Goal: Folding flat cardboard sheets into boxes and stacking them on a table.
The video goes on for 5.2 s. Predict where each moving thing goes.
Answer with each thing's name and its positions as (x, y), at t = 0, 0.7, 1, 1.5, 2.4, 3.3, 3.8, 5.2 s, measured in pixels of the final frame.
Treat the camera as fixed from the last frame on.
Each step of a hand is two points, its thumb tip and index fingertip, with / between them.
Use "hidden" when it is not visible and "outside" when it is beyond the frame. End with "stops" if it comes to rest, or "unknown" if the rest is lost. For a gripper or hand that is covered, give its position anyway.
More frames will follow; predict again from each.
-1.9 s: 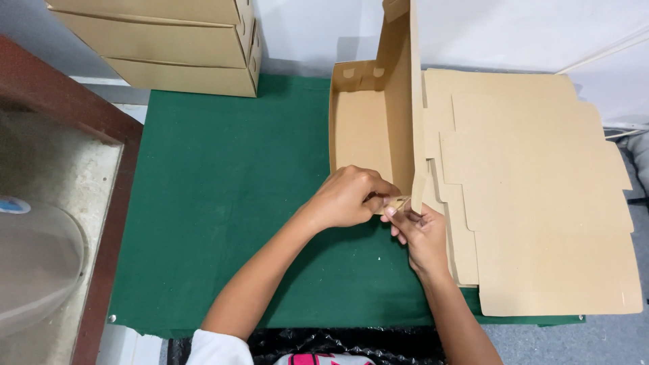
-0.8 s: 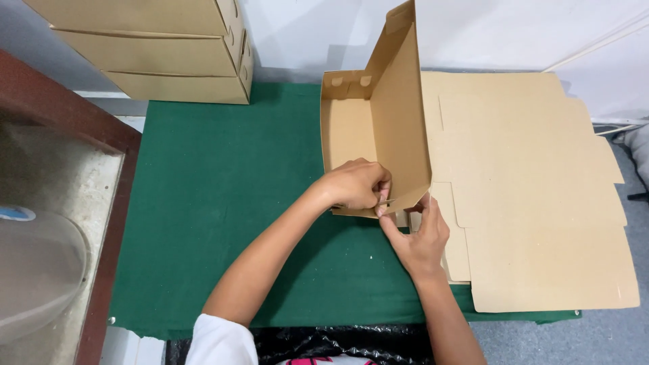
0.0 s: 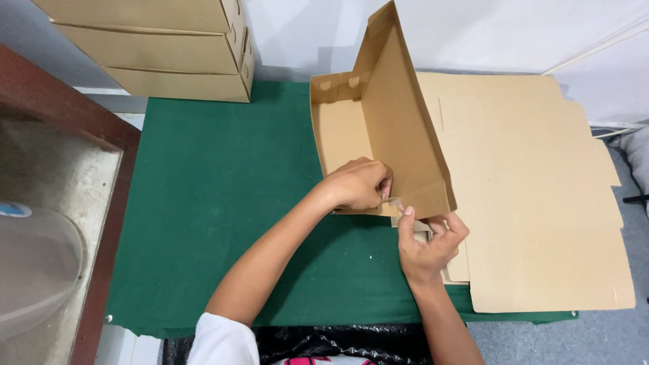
left hand: (377, 196)/(379, 200) (381, 198)/(381, 201) (377, 201)/(378, 206) (371, 199)/(371, 202) (366, 216)/(367, 216) (363, 208)/(366, 213) (373, 209)/(372, 213) (365, 214)/(364, 195)
right hand: (406, 204)/(438, 207) (388, 222)/(394, 195) (383, 222)/(390, 200) (388, 215)/(392, 209) (389, 222)/(384, 210) (388, 216)/(375, 208) (385, 215)/(376, 207) (384, 214)/(377, 213)

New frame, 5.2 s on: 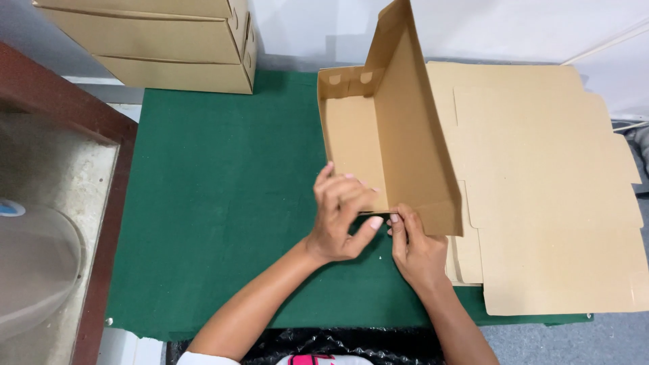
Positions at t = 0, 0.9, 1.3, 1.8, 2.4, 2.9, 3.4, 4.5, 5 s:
brown cardboard box with hinged lid: (383, 140) (362, 140) (361, 134) (355, 129) (354, 126) (351, 136) stops
left hand: (378, 217)/(376, 196) (318, 179)/(302, 150) (290, 151)/(285, 152) (299, 168)/(283, 132) (308, 169)/(281, 138) (329, 193)/(336, 188) (268, 166)/(259, 143) (275, 155)/(263, 124) (280, 128)/(279, 109)
right hand: (396, 215)/(389, 214) (396, 211)/(402, 198) (396, 203)/(399, 206) (399, 191)/(404, 178) (385, 196)/(405, 181) (424, 204)/(431, 174) (467, 176)/(466, 157) (410, 178)/(423, 163) (414, 177)/(422, 164)

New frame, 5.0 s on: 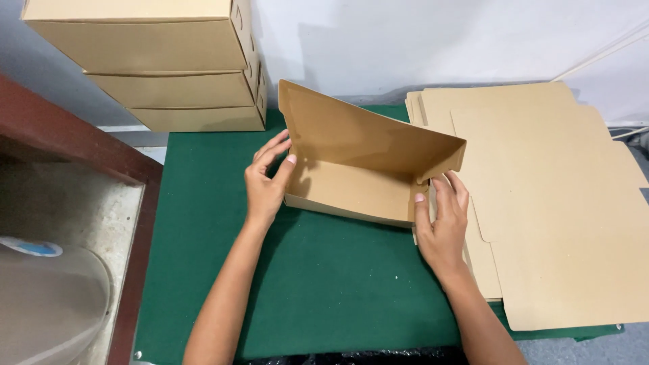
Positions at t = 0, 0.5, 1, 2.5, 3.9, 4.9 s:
brown cardboard box with hinged lid: (359, 164) (358, 163) (356, 162) (349, 182) (358, 183) (362, 183)
left hand: (294, 158)/(293, 142) (230, 94)/(276, 70) (279, 128)/(280, 87) (293, 177)/(283, 145) (287, 183)/(297, 156) (295, 185)/(276, 158)
right hand: (422, 195)/(428, 181) (458, 170)/(437, 179) (451, 161)/(443, 133) (422, 199)/(434, 155) (433, 158)/(418, 145) (429, 169)/(444, 135)

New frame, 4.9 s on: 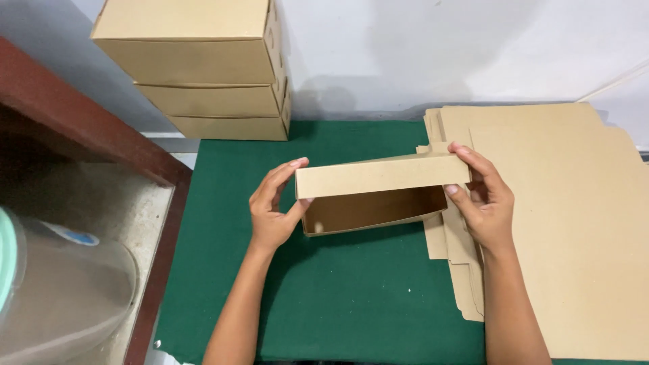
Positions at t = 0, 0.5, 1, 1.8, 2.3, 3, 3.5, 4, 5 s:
brown cardboard box with hinged lid: (377, 193) (373, 191) (364, 196) (370, 181) (376, 169) (380, 168) (380, 169) (378, 168) (384, 169)
left hand: (314, 192)/(298, 165) (313, 199)/(298, 176) (302, 221)/(307, 194) (325, 232)/(315, 185) (338, 224)/(329, 194) (336, 221)/(331, 194) (340, 220)/(334, 193) (348, 225)/(336, 199) (345, 213)/(337, 194)
right hand: (444, 183)/(460, 151) (451, 181)/(457, 150) (440, 179)/(454, 159) (463, 174)/(478, 150) (379, 216)/(403, 174) (355, 225)/(359, 222) (351, 226)/(357, 226) (349, 228)/(352, 227) (416, 179)/(427, 156)

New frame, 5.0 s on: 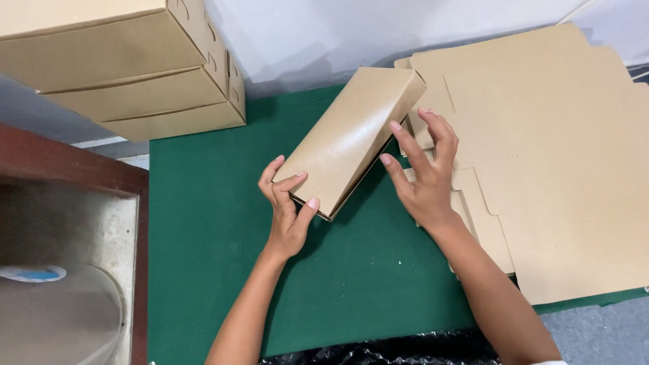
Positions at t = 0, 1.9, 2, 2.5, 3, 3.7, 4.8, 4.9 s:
brown cardboard box with hinged lid: (351, 142) (339, 167) (339, 167) (332, 167) (332, 168) (330, 169) (332, 160) (333, 160)
left hand: (317, 199)/(304, 179) (288, 203)/(280, 165) (285, 200)/(279, 163) (273, 183)/(276, 154) (269, 183)/(276, 153) (295, 187)/(276, 152) (369, 237)/(379, 217) (367, 235)/(378, 215)

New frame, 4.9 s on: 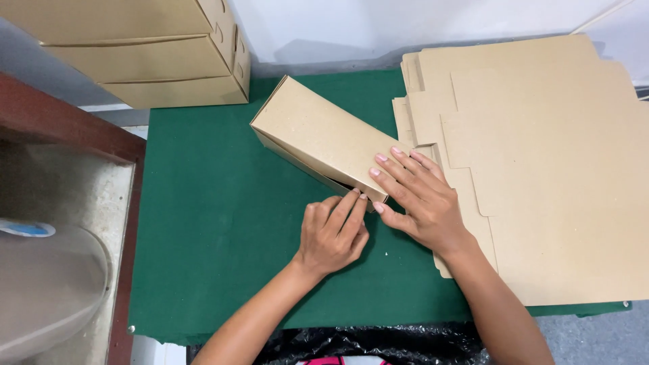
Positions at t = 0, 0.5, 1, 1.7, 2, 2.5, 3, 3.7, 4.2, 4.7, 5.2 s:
left hand: (355, 219)/(368, 199) (352, 219)/(367, 206) (346, 218)/(360, 210) (339, 219)/(356, 211) (346, 204)/(351, 196) (375, 218)/(354, 196) (362, 207)/(349, 178) (309, 144)/(284, 120) (300, 147)/(289, 118) (295, 150)/(291, 124) (312, 152)/(300, 120)
right hand: (371, 201)/(368, 174) (364, 204)/(360, 176) (359, 202)/(357, 179) (360, 202)/(355, 180) (364, 206)/(351, 189) (393, 181)/(386, 167) (373, 194)/(364, 190) (369, 184)/(366, 143) (382, 176)/(381, 141) (370, 203)/(371, 162) (376, 189)/(379, 155)

